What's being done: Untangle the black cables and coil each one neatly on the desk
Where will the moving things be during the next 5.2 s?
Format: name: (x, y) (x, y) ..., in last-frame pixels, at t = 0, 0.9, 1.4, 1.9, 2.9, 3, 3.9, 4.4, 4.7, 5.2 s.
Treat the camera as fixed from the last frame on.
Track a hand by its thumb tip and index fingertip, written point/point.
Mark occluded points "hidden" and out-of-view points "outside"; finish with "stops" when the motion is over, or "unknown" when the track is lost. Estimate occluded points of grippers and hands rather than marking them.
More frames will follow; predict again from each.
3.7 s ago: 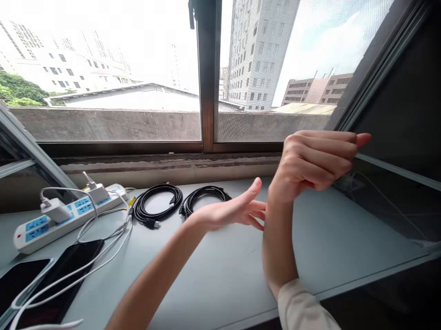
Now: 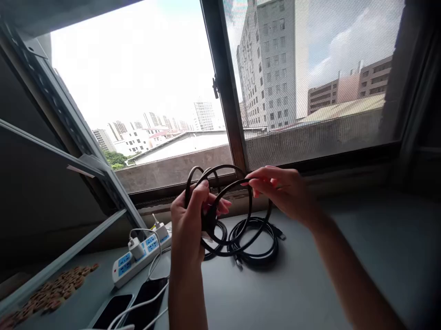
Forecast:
black HDMI cable: (227, 209) (219, 205) (218, 201) (217, 200) (274, 201) (272, 199) (239, 195) (227, 199) (236, 199) (230, 188)
left hand: (210, 183)/(215, 201) (193, 171)/(195, 199) (172, 183)/(189, 222) (147, 181)/(177, 208) (225, 193)/(225, 232) (217, 189)/(221, 223) (243, 188)/(241, 197) (241, 184)/(231, 186) (242, 183)/(232, 184) (218, 184)/(201, 182)
right hand: (248, 182)/(244, 185) (256, 184)/(240, 177) (250, 186)/(250, 191) (279, 166)/(270, 158) (333, 155)/(346, 154) (337, 152)/(350, 147) (248, 180)/(247, 158) (236, 192)/(226, 183) (244, 181)/(236, 170) (269, 156)/(265, 147)

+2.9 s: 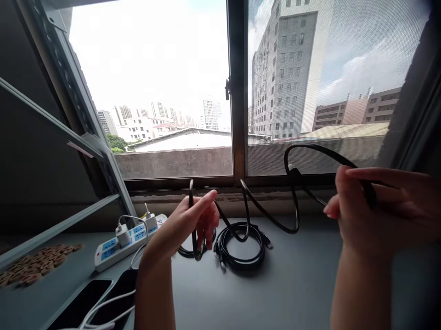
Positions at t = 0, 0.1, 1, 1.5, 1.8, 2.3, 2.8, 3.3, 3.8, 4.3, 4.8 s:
black HDMI cable: (269, 209) (267, 207) (235, 197) (223, 200) (231, 201) (227, 189) (217, 186) (226, 187) (238, 194) (253, 202) (258, 207)
left hand: (222, 194)/(216, 232) (215, 188)/(213, 223) (240, 191)/(237, 200) (239, 188)/(229, 188) (240, 187)/(229, 186) (217, 184)/(200, 179) (219, 190)/(208, 185) (223, 188)/(222, 189) (215, 176)/(221, 200) (256, 198)/(247, 225) (233, 202)/(229, 178)
right hand: (332, 174)/(344, 175) (336, 172)/(350, 169) (247, 184)/(249, 163) (233, 195)/(225, 184) (243, 185)/(236, 173) (270, 164)/(267, 155) (267, 171)/(263, 169) (250, 182)/(242, 176) (240, 189)/(242, 189) (237, 186)/(238, 175) (243, 202)/(240, 189)

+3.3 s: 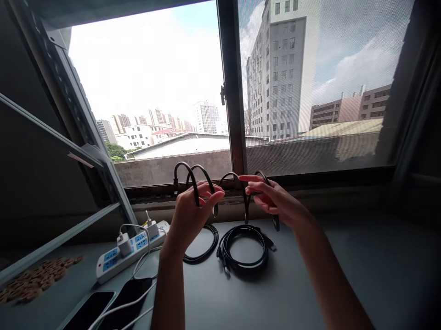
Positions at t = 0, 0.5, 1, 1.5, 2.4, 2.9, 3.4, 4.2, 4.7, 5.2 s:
black HDMI cable: (226, 191) (238, 197) (252, 204) (259, 209) (232, 195) (241, 197) (229, 193) (214, 208) (226, 219) (232, 210)
left hand: (223, 192)/(221, 192) (214, 180)/(221, 204) (256, 200)/(249, 227) (233, 205)/(228, 182) (222, 186)/(212, 205) (228, 185)/(222, 199) (210, 185)/(200, 204) (194, 188)/(189, 208) (218, 192)/(210, 208) (217, 178)/(215, 197)
right hand: (249, 184)/(241, 178) (240, 192)/(242, 192) (236, 188)/(237, 178) (243, 204)/(240, 191) (249, 181)/(247, 184) (250, 179)/(245, 183) (239, 189)/(239, 187) (227, 206)/(231, 206) (239, 187)/(236, 176) (242, 185)/(240, 167)

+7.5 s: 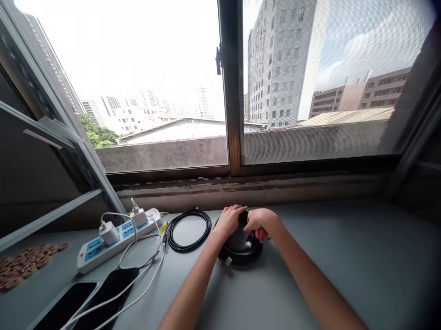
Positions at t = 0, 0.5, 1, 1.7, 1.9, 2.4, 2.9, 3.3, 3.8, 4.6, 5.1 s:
black HDMI cable: (189, 230) (189, 230) (189, 230) (189, 230) (189, 230) (189, 230) (189, 230) (189, 232) (182, 224) (202, 236) (183, 196)
left hand: (235, 215)/(246, 206) (242, 214)/(242, 206) (240, 212)/(239, 209) (221, 191)/(221, 194) (212, 187)/(214, 192) (198, 181)/(203, 187) (190, 180)/(195, 185) (208, 209)/(204, 211) (203, 208)/(199, 201) (205, 163)/(208, 152) (188, 178)/(185, 163)
right hand: (249, 233)/(253, 238) (251, 236)/(257, 243) (256, 244)/(261, 244) (251, 219)/(250, 223) (248, 210)/(248, 214) (239, 202)/(239, 210) (265, 187)/(264, 200) (273, 180)/(273, 200) (263, 189)/(262, 205) (202, 216)/(208, 231) (239, 188)/(225, 185)

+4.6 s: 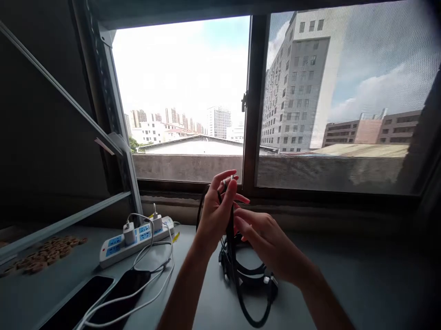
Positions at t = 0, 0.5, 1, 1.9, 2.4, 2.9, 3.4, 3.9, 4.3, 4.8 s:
black HDMI cable: (227, 240) (216, 209) hidden (259, 225) (247, 240) (276, 240) (266, 243) (254, 242) (267, 252) (293, 231)
left hand: (240, 181)/(238, 173) (225, 191)/(223, 180) (216, 182)/(222, 176) (205, 176)/(215, 180) (243, 185)/(244, 184) (244, 188)/(243, 179) (253, 198)/(238, 175) (242, 199)/(233, 177) (248, 198)/(240, 170) (271, 223)/(254, 174)
right hand: (232, 222)/(234, 236) (265, 203)/(252, 200) (312, 221)/(319, 213) (294, 196)/(284, 174) (236, 239)/(231, 195) (247, 221)/(261, 179) (267, 201)/(257, 196) (246, 216)/(237, 198) (260, 221)/(252, 197) (282, 205)/(276, 201)

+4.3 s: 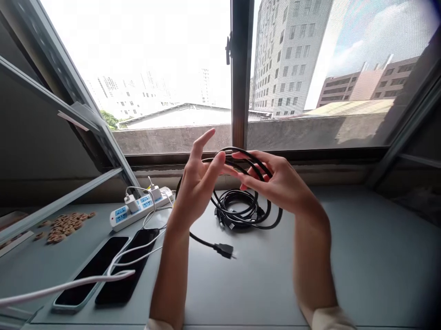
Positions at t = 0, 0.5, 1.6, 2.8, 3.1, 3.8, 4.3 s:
black HDMI cable: (236, 192) (249, 172) (235, 177) (234, 151) (233, 163) (226, 174) (214, 172)
left hand: (227, 156)/(220, 131) (248, 176)/(231, 132) (215, 151)/(210, 173) (212, 144)/(212, 145) (210, 149)/(211, 153) (220, 153)/(217, 162) (187, 144)/(188, 170)
right hand: (241, 177)/(233, 158) (258, 160)/(253, 157) (242, 163)/(259, 189) (258, 137)/(262, 141) (244, 149)/(255, 122) (237, 149)/(243, 147) (221, 176)/(234, 184)

